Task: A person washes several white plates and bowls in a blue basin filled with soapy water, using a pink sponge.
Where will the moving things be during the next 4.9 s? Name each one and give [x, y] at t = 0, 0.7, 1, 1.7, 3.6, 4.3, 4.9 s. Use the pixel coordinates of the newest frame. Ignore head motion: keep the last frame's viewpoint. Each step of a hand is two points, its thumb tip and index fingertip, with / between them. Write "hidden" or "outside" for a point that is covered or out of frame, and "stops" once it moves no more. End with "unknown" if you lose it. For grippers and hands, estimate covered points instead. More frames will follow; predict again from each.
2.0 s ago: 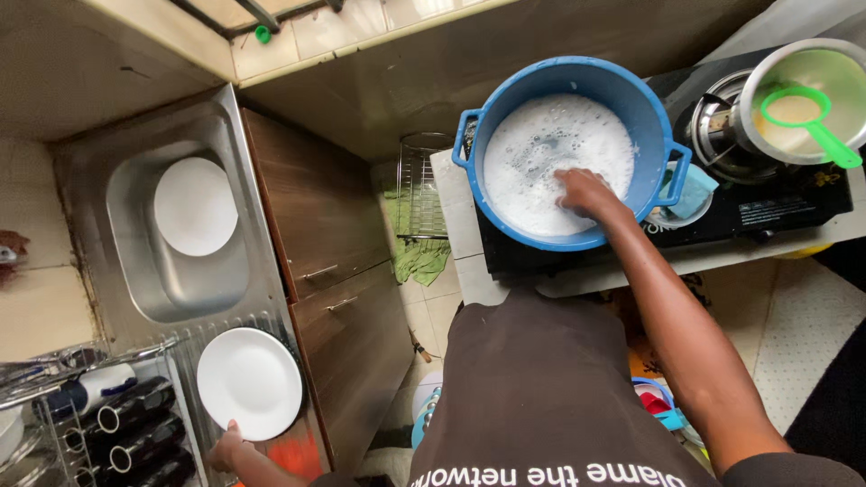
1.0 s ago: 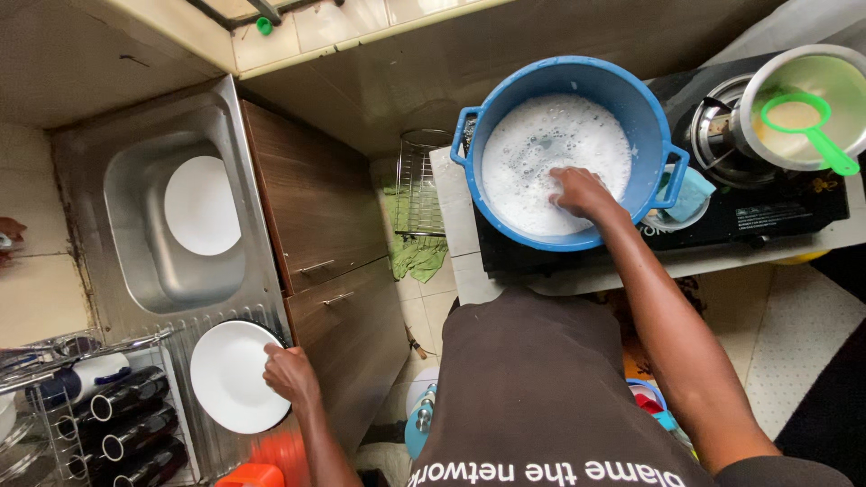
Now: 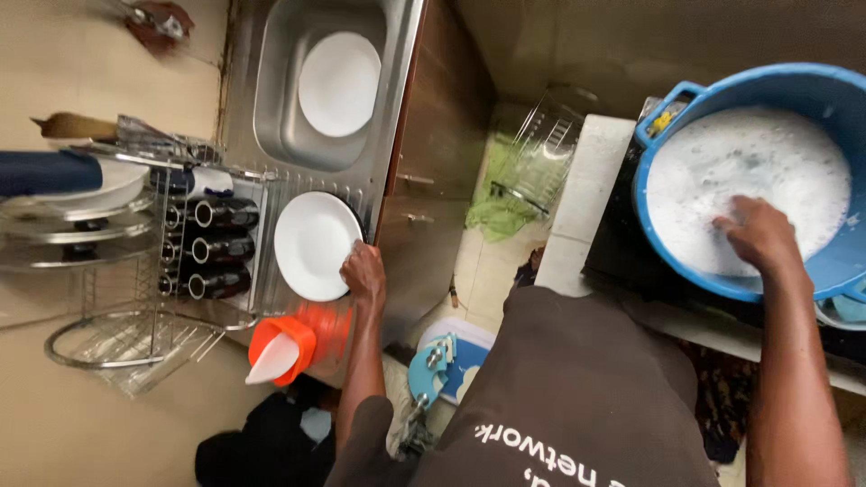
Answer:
white plate: [318, 246] [313, 247] [309, 250] [300, 255] [374, 245] [696, 162] [718, 183]
left hand: [362, 249]/[364, 255] [359, 248]/[355, 248] [360, 247]/[348, 246] [344, 275]/[335, 258] unknown
right hand: [711, 223]/[728, 207] [716, 216]/[729, 199] [712, 217]/[725, 200] [733, 207]/[750, 189] [432, 227]/[430, 211] [702, 227]/[696, 219] [714, 192]/[718, 180]

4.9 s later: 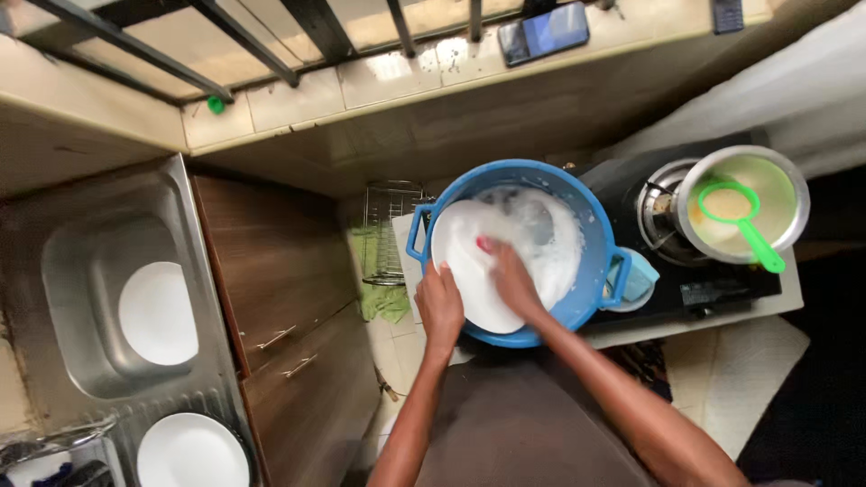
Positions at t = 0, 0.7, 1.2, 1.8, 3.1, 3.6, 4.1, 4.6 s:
white plate: [483, 265] [484, 256] [484, 260] [492, 267] [495, 252] [496, 246] [491, 258] [493, 262]
pink sponge: [484, 245] [467, 253] [499, 254] hidden [473, 264] [479, 277] [514, 228] [489, 234]
left hand: [441, 270]/[441, 268] [448, 262]/[450, 259] [448, 266]/[446, 258] [461, 281]/[452, 264] [452, 265]/[457, 264] [447, 255]/[449, 251] [450, 270]/[445, 265] [445, 270]/[452, 270]
right hand: [490, 265]/[489, 253] [478, 280]/[482, 276] [498, 255]/[500, 258] [522, 215]/[535, 212] [478, 301]/[473, 280] [480, 314]/[468, 293] [505, 243]/[510, 233] [477, 244]/[480, 240]

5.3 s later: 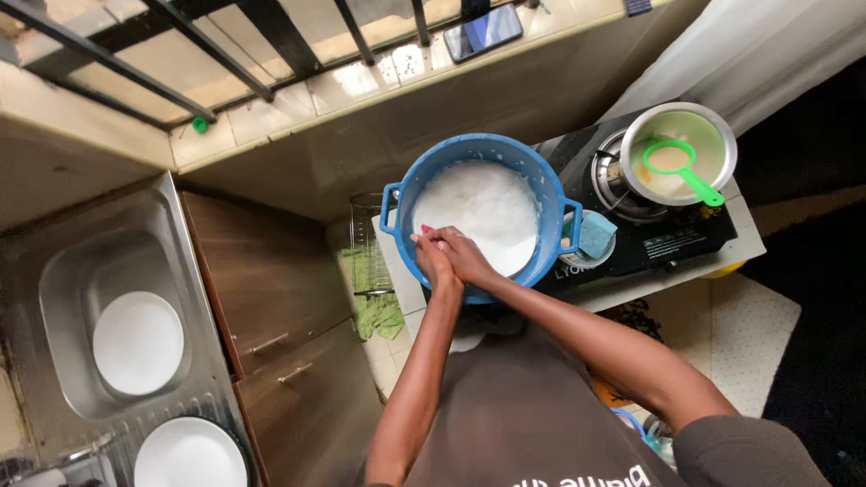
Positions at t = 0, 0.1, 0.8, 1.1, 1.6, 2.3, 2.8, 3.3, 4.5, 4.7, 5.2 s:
pink sponge: [429, 231] [429, 214] [485, 259] [467, 249] [437, 232] [472, 222] [452, 219] [431, 215] [474, 205] [447, 208] [418, 243]
left hand: [417, 233]/[433, 233] [417, 237]/[430, 238] [421, 237]/[424, 236] [421, 238]/[424, 238] [416, 240]/[426, 243] [417, 241]/[423, 245] [414, 243]/[417, 248] [415, 241]/[423, 241] stops
right hand: [449, 243]/[447, 239] [444, 236]/[444, 232] [478, 276]/[488, 275] [478, 234]/[481, 235] [451, 239]/[436, 224] [476, 254]/[460, 228] [473, 242]/[475, 223] [439, 244]/[424, 222] [475, 231]/[469, 215] [441, 227]/[435, 210] [444, 260]/[435, 250]

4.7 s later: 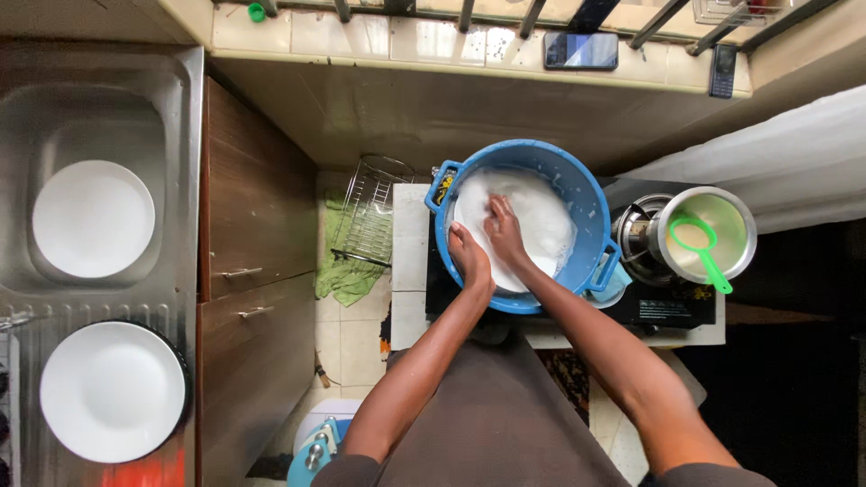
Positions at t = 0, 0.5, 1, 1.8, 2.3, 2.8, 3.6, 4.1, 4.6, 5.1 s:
white plate: [503, 238] [505, 236] [502, 237] [504, 236] [506, 239] [524, 239] [493, 219] [495, 237] [495, 232] [501, 232]
pink sponge: [495, 203] [458, 226] [517, 220] [515, 200] [490, 212] [501, 199] [527, 170] [527, 223] [511, 225] [507, 206]
left hand: [457, 228]/[463, 226] [455, 224]/[461, 225] [456, 225]/[461, 223] [461, 221]/[465, 221] [461, 225]/[461, 227] [480, 215]/[464, 219] [486, 230]/[486, 238] [479, 228]/[473, 220] [485, 212]/[482, 217] [479, 211]/[484, 216]
right hand: [483, 219]/[481, 199] [479, 252]/[471, 239] [499, 221]/[514, 215] [513, 225]/[503, 205] [480, 216]/[481, 204] [514, 272]/[505, 269] [517, 177]/[509, 165] [521, 230]/[517, 217] [501, 238]/[512, 217] [503, 225]/[509, 204]

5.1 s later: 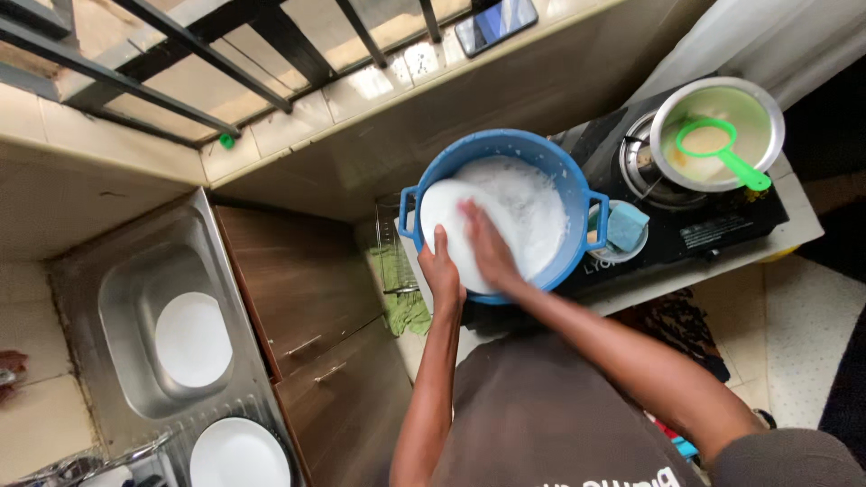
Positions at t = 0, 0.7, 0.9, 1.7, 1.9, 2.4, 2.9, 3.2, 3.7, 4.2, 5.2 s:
white plate: [468, 235] [474, 235] [475, 233] [485, 224] [479, 230] [469, 233] [470, 237] [475, 234] [464, 238] [470, 239] [489, 248]
pink sponge: [467, 208] [444, 202] [461, 180] [493, 156] [465, 181] [495, 207] [469, 206] [448, 192] [460, 201] [471, 210] [485, 190]
left hand: [438, 227]/[448, 228] [474, 248]/[457, 228] [483, 252]/[467, 235] [480, 232]/[470, 225] [473, 226]/[461, 216] [458, 245]/[447, 233] [464, 252]/[450, 237] [478, 262]/[460, 244] [477, 267]/[459, 257] [470, 249]/[476, 241] [463, 257]/[464, 252]
right hand: [468, 229]/[471, 204] [455, 217]/[435, 212] [463, 195]/[448, 183] [481, 147]/[475, 147] [471, 192]/[456, 180] [487, 224]/[482, 202] [476, 223]/[465, 197] [452, 197]/[439, 187] [519, 199]/[531, 194] [490, 229]/[474, 211] [484, 183]/[477, 184]

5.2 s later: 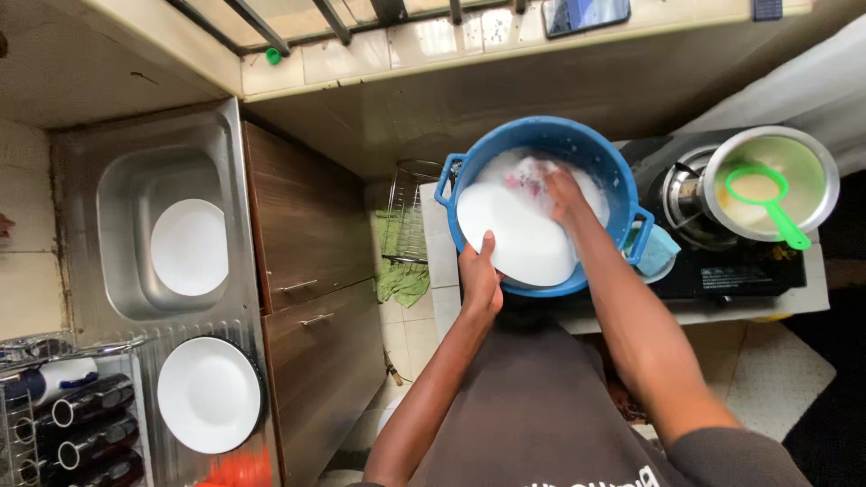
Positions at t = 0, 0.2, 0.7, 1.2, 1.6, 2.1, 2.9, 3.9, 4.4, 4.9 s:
white plate: [516, 235] [509, 229] [528, 189] [555, 192] [538, 208] [491, 204] [521, 200] [504, 197] [329, 218] [119, 245]
pink sponge: [525, 177] [502, 192] [558, 187] hidden hidden hidden hidden [570, 214] [578, 228] [568, 238]
left hand: [489, 237]/[488, 233] [488, 226]/[488, 223] [494, 188]/[516, 193] [476, 170]/[494, 176] [494, 189]/[500, 192] [452, 193]/[455, 195] [488, 192]/[486, 188] [447, 208]/[447, 213] [288, 234]/[294, 237] [143, 359]/[120, 342]
right hand: [526, 170]/[519, 169] [509, 216]/[500, 194] [565, 221]/[560, 193] [604, 193]/[606, 176] [559, 177]/[565, 154] [557, 179]/[549, 185] [546, 187]/[544, 184] [572, 201]/[571, 221] [583, 213]/[574, 225] [575, 221]/[566, 233]

